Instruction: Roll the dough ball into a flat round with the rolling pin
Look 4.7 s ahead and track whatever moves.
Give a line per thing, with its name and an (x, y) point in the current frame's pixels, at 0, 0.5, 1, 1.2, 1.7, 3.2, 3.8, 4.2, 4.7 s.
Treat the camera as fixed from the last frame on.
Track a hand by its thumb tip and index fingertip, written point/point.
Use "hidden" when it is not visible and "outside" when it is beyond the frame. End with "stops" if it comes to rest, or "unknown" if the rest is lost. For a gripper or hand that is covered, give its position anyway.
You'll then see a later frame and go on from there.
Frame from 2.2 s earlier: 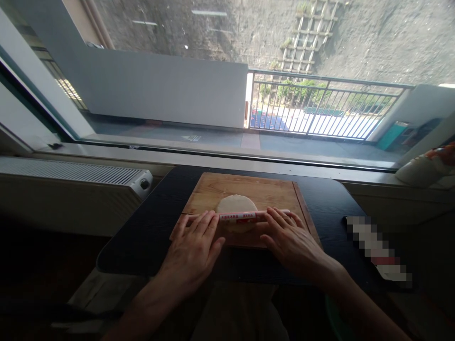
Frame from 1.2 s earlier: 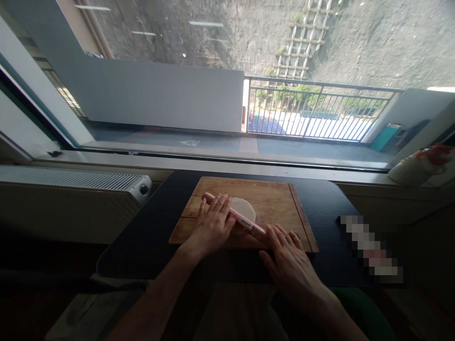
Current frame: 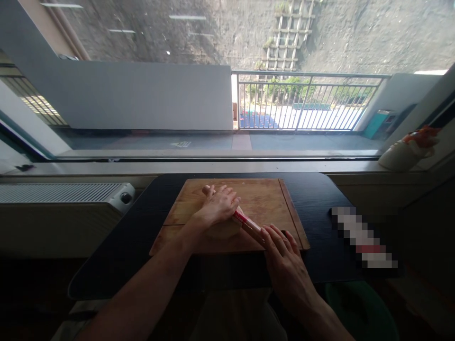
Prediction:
wooden rolling pin with red and white label: (238, 216) (240, 212) (232, 218) (228, 214) (225, 205) (219, 195) (217, 195) (220, 211) (214, 200)
left hand: (241, 196)/(240, 194) (244, 192)/(242, 186) (219, 210)/(221, 198) (213, 217)/(211, 201) (213, 205)/(209, 192) (204, 188)/(202, 183) (205, 193)/(203, 189) (210, 238)/(210, 214) (201, 205)/(199, 193)
right hand: (271, 250)/(260, 228) (271, 251)/(260, 226) (259, 256)/(252, 232) (255, 221)/(255, 203) (243, 200)/(245, 191) (229, 181)/(230, 179) (228, 183)/(231, 185) (247, 217)/(244, 202) (225, 191)/(228, 192)

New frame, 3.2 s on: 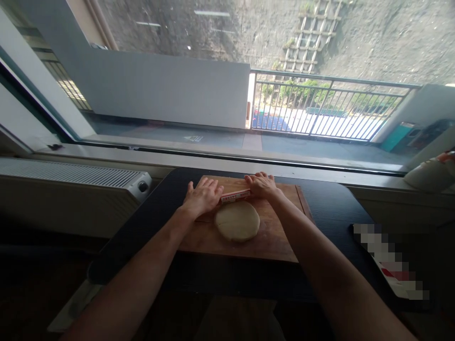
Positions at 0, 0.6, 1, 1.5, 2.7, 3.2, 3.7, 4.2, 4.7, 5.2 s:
wooden rolling pin with red and white label: (235, 196) (234, 196) (239, 214) (232, 201) (238, 206) (239, 217) (238, 202) (239, 208) (237, 226) (240, 213)
left hand: (222, 188)/(219, 182) (223, 192)/(220, 188) (229, 241)/(229, 216) (220, 205)/(217, 192) (227, 209)/(220, 194) (223, 228)/(221, 209) (228, 197)/(224, 193) (226, 207)/(222, 197) (221, 245)/(220, 219) (230, 211)/(226, 199)
right hand: (247, 182)/(246, 181) (246, 184)/(247, 187) (266, 223)/(262, 206) (245, 193)/(246, 194) (251, 210)/(253, 197) (257, 237)/(256, 215) (250, 200)/(251, 199) (253, 210)/(253, 200) (265, 250)/(259, 226) (259, 218)/(258, 208)

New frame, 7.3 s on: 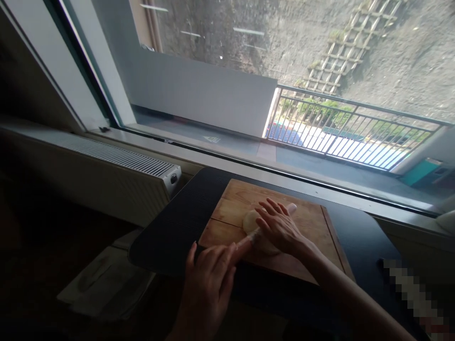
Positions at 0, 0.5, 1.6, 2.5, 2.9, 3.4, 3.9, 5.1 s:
wooden rolling pin with red and white label: (250, 242) (241, 227) (248, 226) (244, 219) (260, 232) (254, 225) (257, 221) (268, 219)
left hand: (229, 266)/(237, 244) (220, 258)/(223, 237) (227, 250)/(226, 234) (225, 242)/(221, 228) (232, 237)/(231, 227) (231, 239)/(230, 229) (235, 222)/(233, 223) (250, 197)/(247, 198)
right hand: (257, 216)/(252, 208) (240, 198)/(238, 193) (254, 200)/(253, 194) (248, 190)/(248, 190) (280, 243)/(287, 221) (265, 208)/(264, 204) (271, 203)/(269, 204) (295, 241)/(294, 225)

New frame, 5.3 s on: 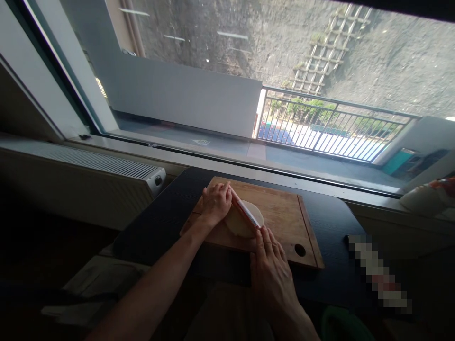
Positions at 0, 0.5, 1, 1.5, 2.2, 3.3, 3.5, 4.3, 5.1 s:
wooden rolling pin with red and white label: (246, 213) (258, 223) (259, 225) (249, 221) (243, 209) (233, 211) (236, 204) (243, 208) (248, 207)
left hand: (231, 192)/(231, 185) (264, 209)/(261, 196) (271, 216)/(266, 203) (255, 222)/(258, 205) (241, 224)/(244, 206) (223, 201)/(222, 194) (226, 192)/(227, 191) (240, 195)/(241, 193) (254, 193)/(253, 188)
right hand: (259, 251)/(260, 228) (271, 268)/(270, 244) (304, 241)/(300, 231) (305, 243)/(301, 231) (278, 213)/(271, 198) (257, 205)/(254, 199) (259, 206)/(256, 201) (262, 230)/(255, 212) (295, 238)/(289, 221)

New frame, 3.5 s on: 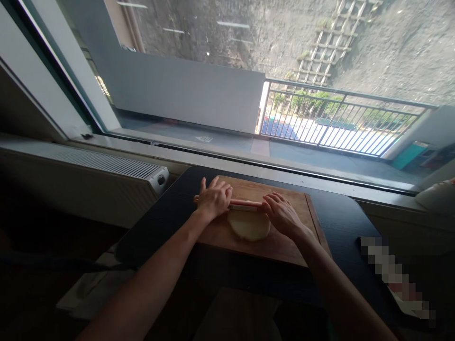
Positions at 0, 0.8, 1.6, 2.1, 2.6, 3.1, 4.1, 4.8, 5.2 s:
wooden rolling pin with red and white label: (242, 205) (250, 209) (255, 206) (254, 207) (257, 204) (257, 208) (273, 220) (266, 236) (262, 242)
left hand: (232, 192)/(232, 190) (246, 195)/(247, 192) (261, 192)/(260, 187) (264, 194)/(257, 180) (267, 207)/(264, 194) (258, 218)/(255, 202) (268, 227)/(265, 207) (264, 228)/(266, 210) (267, 228)/(270, 210)
right hand: (267, 207)/(263, 201) (271, 233)/(263, 214) (307, 243)/(301, 224) (328, 247)/(323, 227) (306, 210)/(294, 196) (278, 199)/(268, 188) (301, 239)/(290, 222) (288, 292)/(278, 257) (265, 304)/(259, 267)

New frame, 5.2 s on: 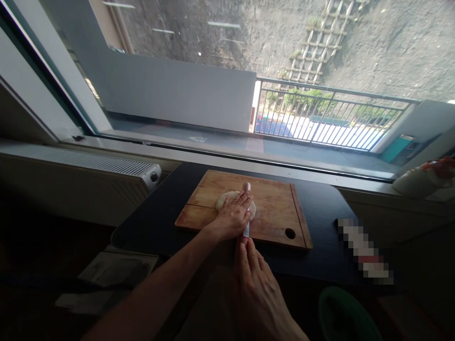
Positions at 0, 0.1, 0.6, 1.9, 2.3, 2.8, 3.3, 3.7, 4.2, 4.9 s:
wooden rolling pin with red and white label: (245, 224) (245, 226) (244, 220) (232, 216) (237, 218) (237, 217) (237, 218) (231, 208) (230, 201) (230, 200)
left hand: (250, 213)/(254, 198) (250, 213)/(253, 198) (257, 245)/(255, 217) (217, 238)/(226, 218) (226, 242)/(235, 220) (229, 241)/(236, 220) (232, 243)/(238, 221) (223, 218)/(224, 202) (223, 202)/(222, 190) (227, 199)/(224, 187)
right hand: (246, 274)/(241, 244) (252, 256)/(243, 234) (255, 191)/(239, 189) (247, 188)/(244, 191) (254, 195)/(251, 192) (256, 197)/(252, 191) (261, 204)/(257, 195) (246, 185)/(242, 187) (243, 181)/(243, 184) (247, 187)/(246, 188)

